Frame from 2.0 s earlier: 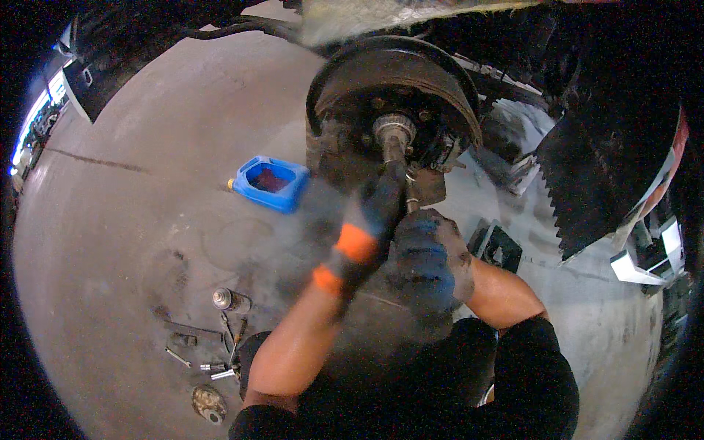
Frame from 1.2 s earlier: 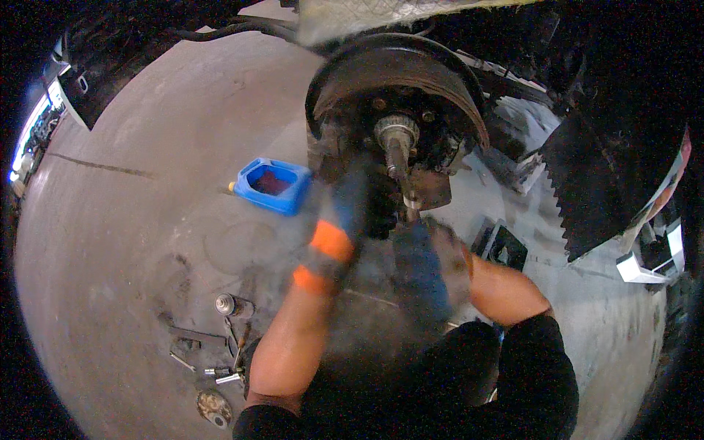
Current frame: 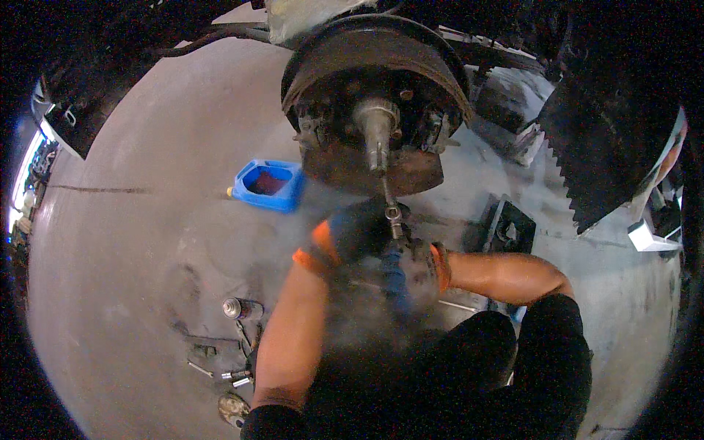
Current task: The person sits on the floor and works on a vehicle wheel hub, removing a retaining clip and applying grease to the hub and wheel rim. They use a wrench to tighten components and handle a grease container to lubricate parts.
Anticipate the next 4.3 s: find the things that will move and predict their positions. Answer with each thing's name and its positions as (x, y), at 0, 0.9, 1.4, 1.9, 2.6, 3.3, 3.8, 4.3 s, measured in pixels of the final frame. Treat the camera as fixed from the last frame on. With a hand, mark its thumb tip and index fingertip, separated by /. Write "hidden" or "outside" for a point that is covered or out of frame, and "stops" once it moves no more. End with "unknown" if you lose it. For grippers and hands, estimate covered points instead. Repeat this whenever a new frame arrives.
metal socket wrench: (394, 214) (426, 236) (398, 159) (409, 211) (380, 187) (392, 148) (408, 195) (383, 183)
left hand: (393, 226)/(405, 214) (423, 247)/(436, 232) (382, 168)/(391, 168) (407, 216)/(415, 222) (370, 214)/(375, 196) (382, 176)/(390, 178) (408, 219)/(418, 214) (373, 208)/(386, 203)

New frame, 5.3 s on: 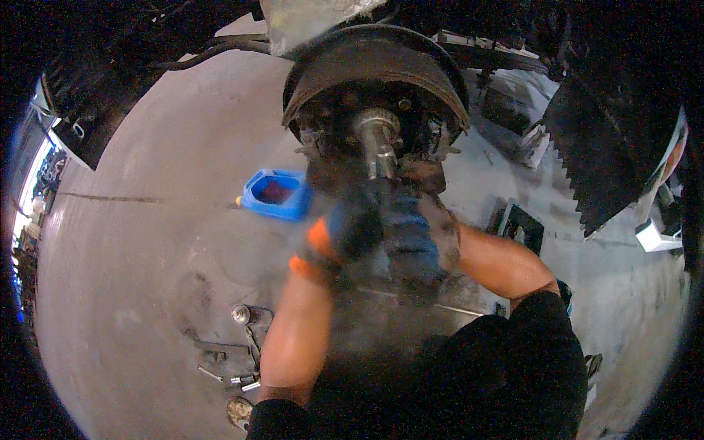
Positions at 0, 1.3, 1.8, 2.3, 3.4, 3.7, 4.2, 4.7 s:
metal socket wrench: (387, 165) (387, 197) (421, 194) (391, 155) (425, 203) (395, 151) (425, 209) hidden
left hand: (380, 188)/(392, 198) (386, 205)/(396, 197) (411, 255)/(424, 248) (387, 191)/(403, 178) (409, 238)/(422, 226) (401, 202)/(413, 195) (435, 239)/(443, 234) (332, 272)/(337, 256)
right hand: (401, 184)/(394, 193) (388, 282)/(377, 271) (442, 272)/(437, 283) (401, 199)/(407, 204) (424, 248)/(435, 260) (411, 185)/(423, 199) (435, 278)/(438, 286) (439, 291)/(439, 288)

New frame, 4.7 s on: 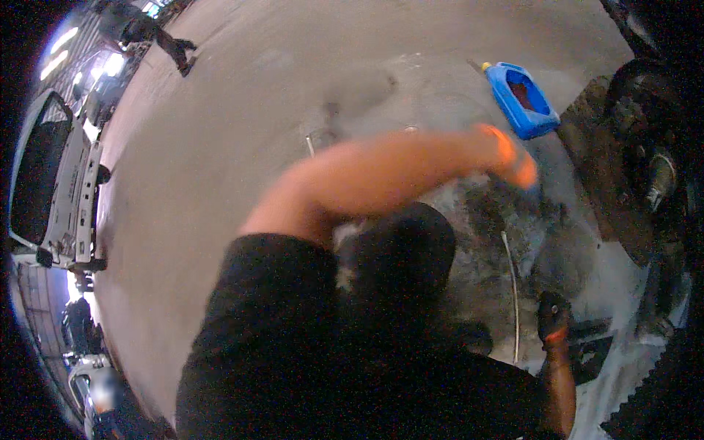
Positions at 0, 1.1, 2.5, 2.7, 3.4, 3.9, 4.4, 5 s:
pair of orange and grey work gloves: hidden hidden hidden hidden (550, 391) (492, 429) outside outside
left hand: (521, 196)/(533, 190) (521, 177)/(523, 178) (581, 364)/(574, 373) (573, 371)/(567, 378) (540, 393)/(537, 399) (482, 432)/(484, 433) (521, 395)/(528, 389) (552, 353)/(559, 355)
right hand: (538, 306)/(540, 303) (495, 187)/(505, 180) (561, 368)/(572, 359) (561, 371)/(572, 361) (571, 381)/(567, 383) (477, 437)/(494, 434) outside (516, 419)/(507, 416)

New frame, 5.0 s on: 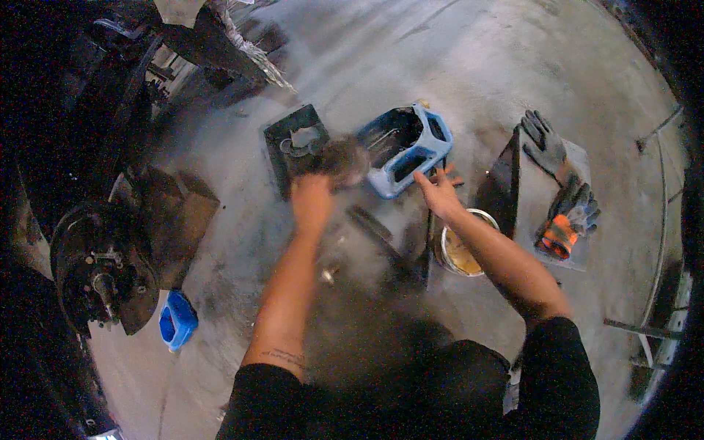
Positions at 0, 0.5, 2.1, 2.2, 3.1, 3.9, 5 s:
left hand: (325, 193)/(324, 180) (318, 212)/(315, 191) outside outside unknown
right hand: (415, 176)/(428, 181) (391, 155)/(409, 174) unknown

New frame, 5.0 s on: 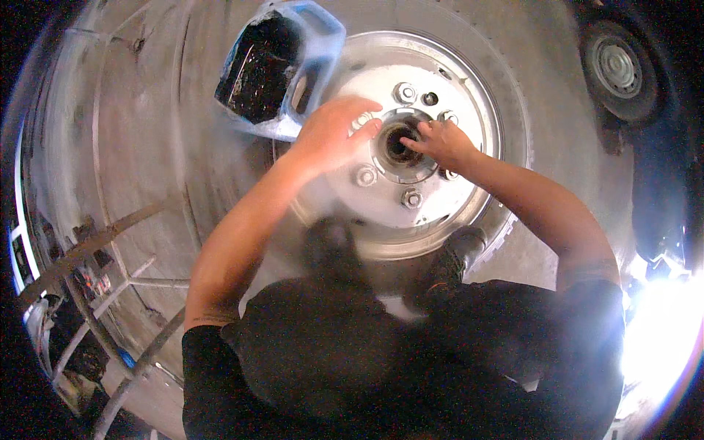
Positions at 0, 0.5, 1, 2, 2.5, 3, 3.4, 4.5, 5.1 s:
left hand: (377, 126)/(375, 112) (373, 147)/(371, 135) (376, 143)/(371, 133) (382, 143)/(381, 131) (382, 141)/(381, 129) (383, 141)/(382, 128) (297, 92)/(293, 80) (229, 97)/(221, 98) (227, 97)/(219, 98)
right hand: (433, 153)/(405, 143) (423, 144)/(409, 135) (425, 147)/(415, 138) (429, 158)/(415, 148) (432, 161)/(412, 149) (428, 164)/(412, 152) (405, 138)/(400, 118) (285, 151)/(290, 110) (421, 160)/(418, 143)

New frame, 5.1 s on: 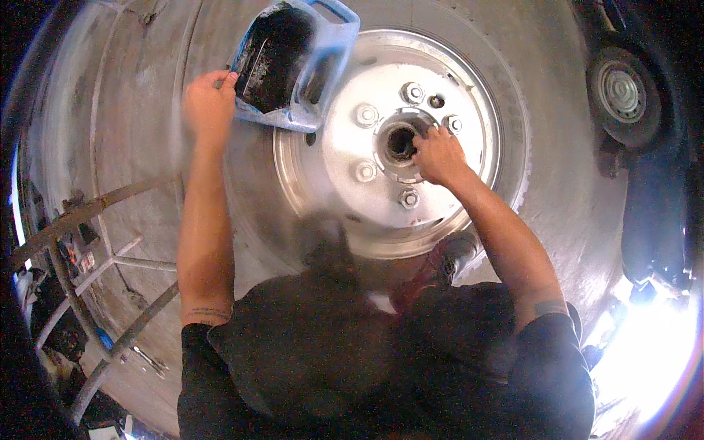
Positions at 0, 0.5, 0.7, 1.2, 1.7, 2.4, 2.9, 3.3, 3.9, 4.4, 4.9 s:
left hand: (232, 76)/(224, 76) (231, 75)/(223, 75) (232, 75)/(224, 75) (232, 73)/(224, 73) (232, 73)/(224, 74) (233, 74)/(224, 75) (232, 76)/(228, 78) (232, 75)/(225, 76) (233, 67)/(222, 70) (302, 69)/(295, 57) (309, 77)/(303, 64)
right hand: (421, 159)/(419, 143) (415, 169)/(412, 159) (413, 170)/(408, 161) (408, 171)/(402, 162) (406, 169)/(396, 160) (403, 141)/(401, 144) (274, 130)/(278, 96) (284, 143)/(287, 105) (271, 136)/(285, 95) (388, 130)/(393, 136) (440, 134)/(407, 133)

